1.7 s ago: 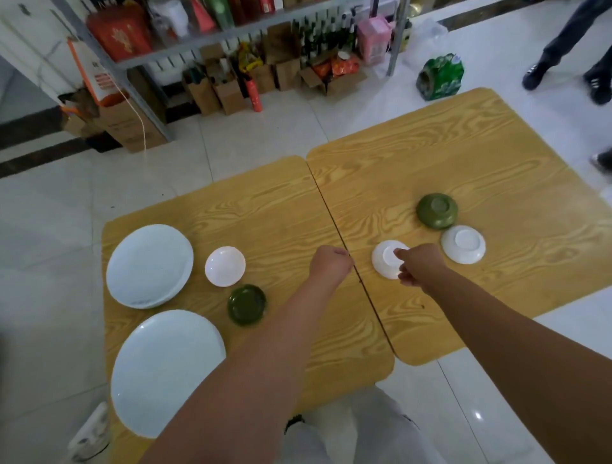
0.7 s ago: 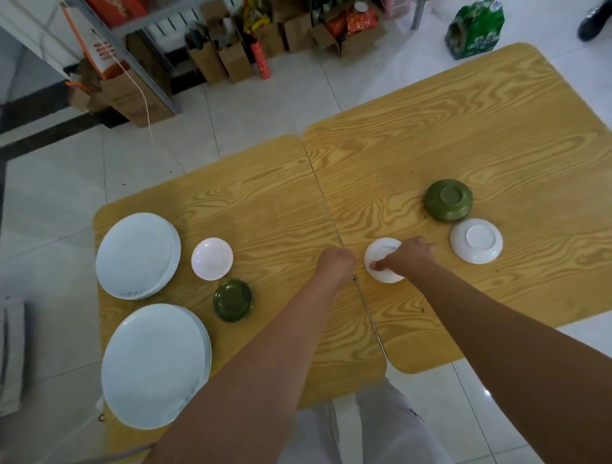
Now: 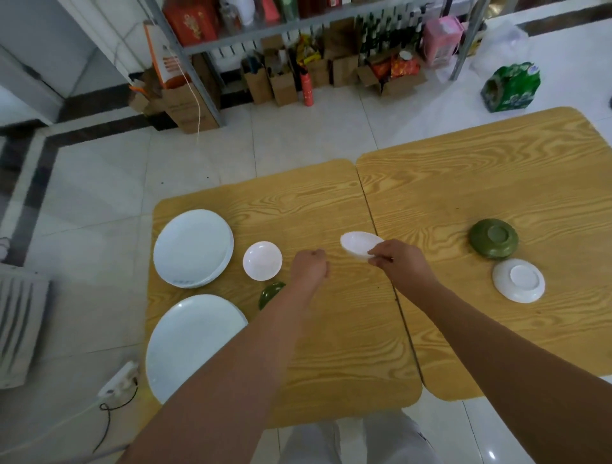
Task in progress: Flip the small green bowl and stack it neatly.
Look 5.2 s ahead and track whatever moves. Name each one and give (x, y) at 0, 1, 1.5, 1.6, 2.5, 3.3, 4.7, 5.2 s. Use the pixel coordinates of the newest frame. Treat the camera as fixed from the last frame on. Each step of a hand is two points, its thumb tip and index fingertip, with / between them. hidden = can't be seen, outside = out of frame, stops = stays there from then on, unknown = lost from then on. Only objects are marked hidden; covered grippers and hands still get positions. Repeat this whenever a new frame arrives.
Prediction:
small white bowl: (362, 244) (260, 259) stops
small green bowl: (493, 237) (493, 237) (493, 237) (493, 237) (493, 237) (490, 234) (312, 282) (287, 295)
left hand: (322, 253)/(328, 259) (223, 267)/(226, 268) (226, 271)/(227, 272) (227, 270)/(229, 271) (332, 248)/(337, 247) (448, 242)/(454, 242) (260, 277)/(264, 272) (246, 295)/(251, 290)
right hand: (373, 261)/(370, 255) (275, 269)/(271, 270) (277, 247)/(286, 244) (278, 249)/(282, 245) (393, 244)/(401, 241) (481, 247)/(504, 220) (319, 272)/(323, 273) (300, 295)/(303, 287)

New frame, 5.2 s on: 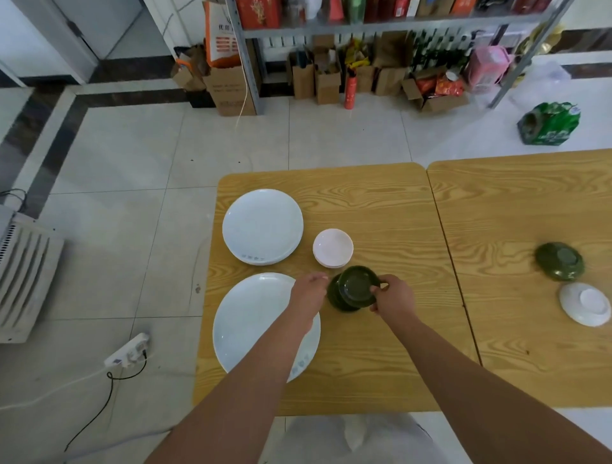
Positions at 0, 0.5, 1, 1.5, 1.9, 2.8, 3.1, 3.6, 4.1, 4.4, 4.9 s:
small white bowl: (584, 304) (584, 304) (584, 304) (584, 304) (592, 303) (535, 307) (479, 281) (430, 272) (377, 240) (336, 240) (331, 247)
small green bowl: (359, 286) (347, 291) stops
left hand: (326, 279)/(327, 275) (323, 281)/(323, 276) (332, 285)/(333, 282) (451, 276)/(456, 278) (527, 292)/(533, 295) (510, 291)/(513, 292) (459, 278)/(465, 280) (376, 283)/(384, 281) (342, 260)/(343, 258) (319, 249)/(320, 247) (318, 258)/(323, 255)
right hand: (376, 287)/(376, 280) (369, 286)/(360, 287) (368, 284)/(370, 281) (501, 287)/(502, 287) (589, 308)/(606, 317) (529, 313)/(573, 300) (487, 287)/(491, 288) (446, 286)/(440, 275) (399, 250)/(391, 235) (359, 245)/(349, 232) (347, 247)/(339, 239)

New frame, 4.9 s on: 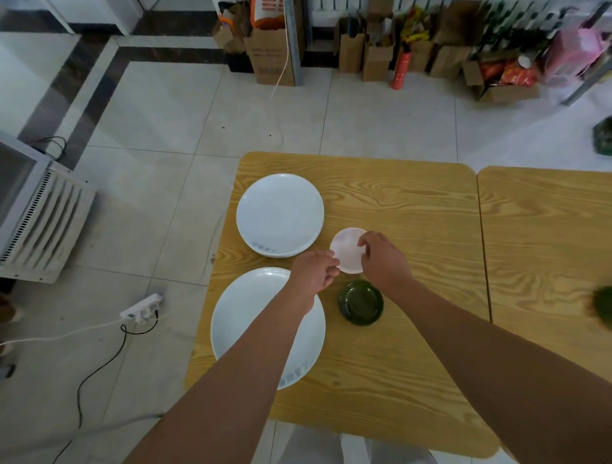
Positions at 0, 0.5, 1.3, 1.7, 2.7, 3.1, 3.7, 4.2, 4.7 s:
small green bowl: (603, 306) (603, 306) (603, 306) outside (523, 287) (449, 272) (377, 296) (360, 299) (361, 301)
left hand: (333, 263)/(339, 260) (367, 262)/(370, 257) (596, 307)/(601, 310) (597, 304)/(603, 306) (496, 284)/(491, 281) (426, 257)/(432, 256) (340, 278)/(342, 275) (338, 293)/(336, 287) (345, 295)/(342, 286)
right hand: (368, 253)/(361, 242) (393, 255)/(389, 257) outside outside (538, 281)/(520, 279) (478, 267)/(464, 268) (397, 285)/(391, 289) (382, 291)/(375, 291) (385, 289)/(389, 286)

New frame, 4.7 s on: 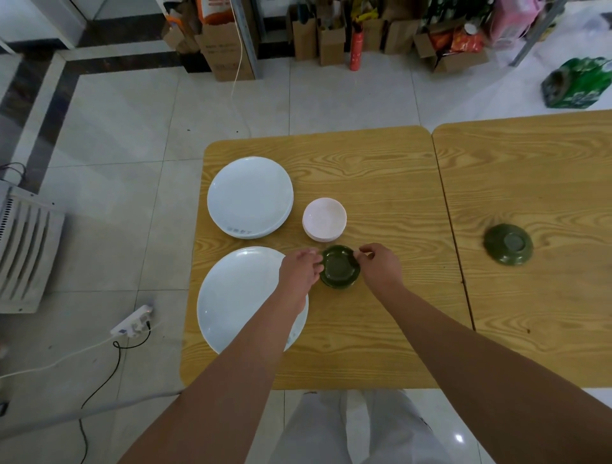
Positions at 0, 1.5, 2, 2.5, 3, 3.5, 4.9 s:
small green bowl: (508, 244) (503, 240) (509, 229) (439, 216) (370, 243) (342, 262) (336, 266)
left hand: (320, 259)/(317, 253) (475, 240)/(482, 238) (456, 237)/(459, 235) (387, 215)/(393, 212) (326, 242)/(324, 234) (307, 259)/(307, 252) (448, 229)/(454, 228)
right hand: (359, 250)/(362, 247) (488, 247)/(524, 229) (499, 225)/(519, 214) (459, 204)/(446, 206) (391, 232)/(385, 251) (360, 251)/(357, 248) (496, 244)/(499, 231)

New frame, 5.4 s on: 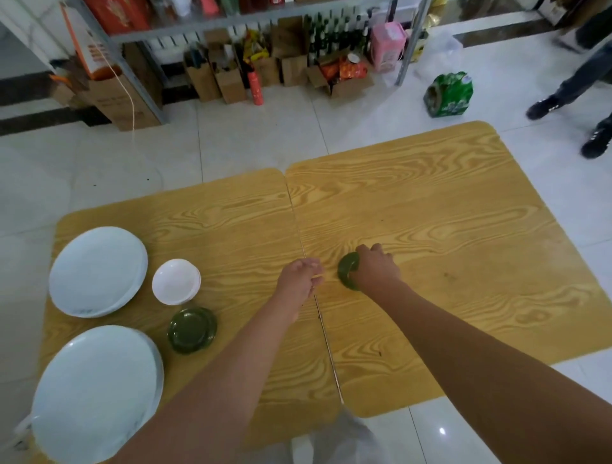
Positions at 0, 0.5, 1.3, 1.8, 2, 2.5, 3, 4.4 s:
small green bowl: (354, 271) (339, 267) (312, 260) (213, 299) (207, 313) (208, 319) (198, 324) hidden
stack of green bowls: (192, 329) (192, 329) (192, 329) (192, 329) (192, 329) (192, 329) (192, 328) (321, 221)
left hand: (314, 267)/(322, 263) (310, 269)/(316, 266) (245, 283)/(249, 277) (111, 317)/(139, 316) (111, 321)/(140, 322) (126, 324)/(150, 324) (146, 314)/(158, 319) (299, 201)/(304, 212)
right hand: (354, 271)/(359, 256) (349, 285)/(361, 258) (320, 249)/(321, 259) (215, 303)/(221, 291) (210, 316)/(215, 303) (208, 323)/(217, 306) (201, 303)/(210, 306) (345, 187)/(336, 214)

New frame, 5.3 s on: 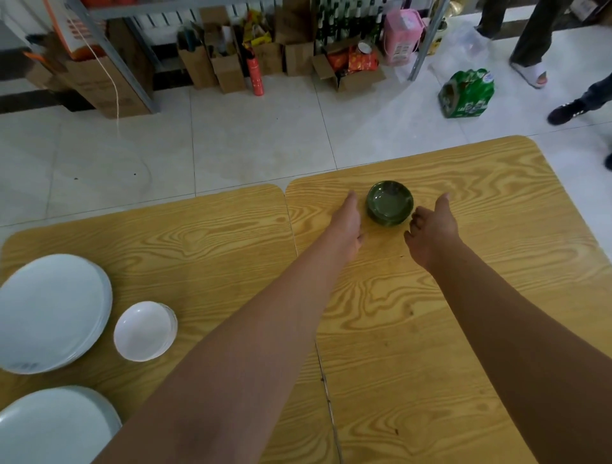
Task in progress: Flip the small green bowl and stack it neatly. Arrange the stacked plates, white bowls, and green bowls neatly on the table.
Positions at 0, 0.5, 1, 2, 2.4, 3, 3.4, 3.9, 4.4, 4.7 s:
stack of white bowls: (145, 331) (145, 331) (145, 331) (217, 310) (306, 271) (336, 214) (351, 206) (375, 199) stops
left hand: (354, 190)/(351, 209) (162, 320)/(182, 323) (73, 338)/(93, 336) (179, 301)/(203, 302) (270, 255)/(285, 264) (306, 198)/(312, 211) (323, 185)/(327, 200) (346, 178)/(344, 193) (269, 234)/(277, 244) (108, 335)/(146, 330)
right hand: (441, 192)/(417, 211) (294, 310)/(281, 316) (181, 295)/(198, 310) (254, 284)/(244, 302) (351, 255)/(330, 272) (364, 224)/(354, 219) (376, 224)/(371, 213) (400, 219)/(391, 208) (339, 265)/(330, 258) (212, 349)/(210, 337)

